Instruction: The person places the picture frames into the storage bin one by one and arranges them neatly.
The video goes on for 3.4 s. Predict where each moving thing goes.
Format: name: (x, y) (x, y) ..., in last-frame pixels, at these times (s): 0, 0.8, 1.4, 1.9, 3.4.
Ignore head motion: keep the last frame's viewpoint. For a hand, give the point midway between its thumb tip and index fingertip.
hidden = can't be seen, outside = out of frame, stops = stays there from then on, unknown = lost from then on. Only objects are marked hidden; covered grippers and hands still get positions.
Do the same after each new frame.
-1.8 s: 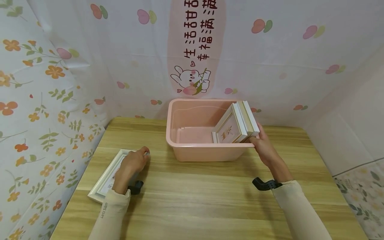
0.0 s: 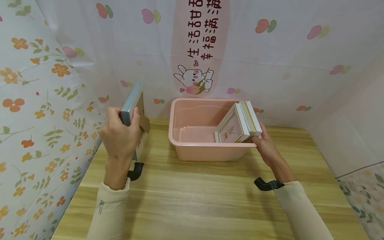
blue-edged picture frame: (136, 119) (188, 90) (211, 107) (220, 118) (226, 124)
left hand: (130, 112) (190, 79) (214, 98) (224, 111) (238, 128)

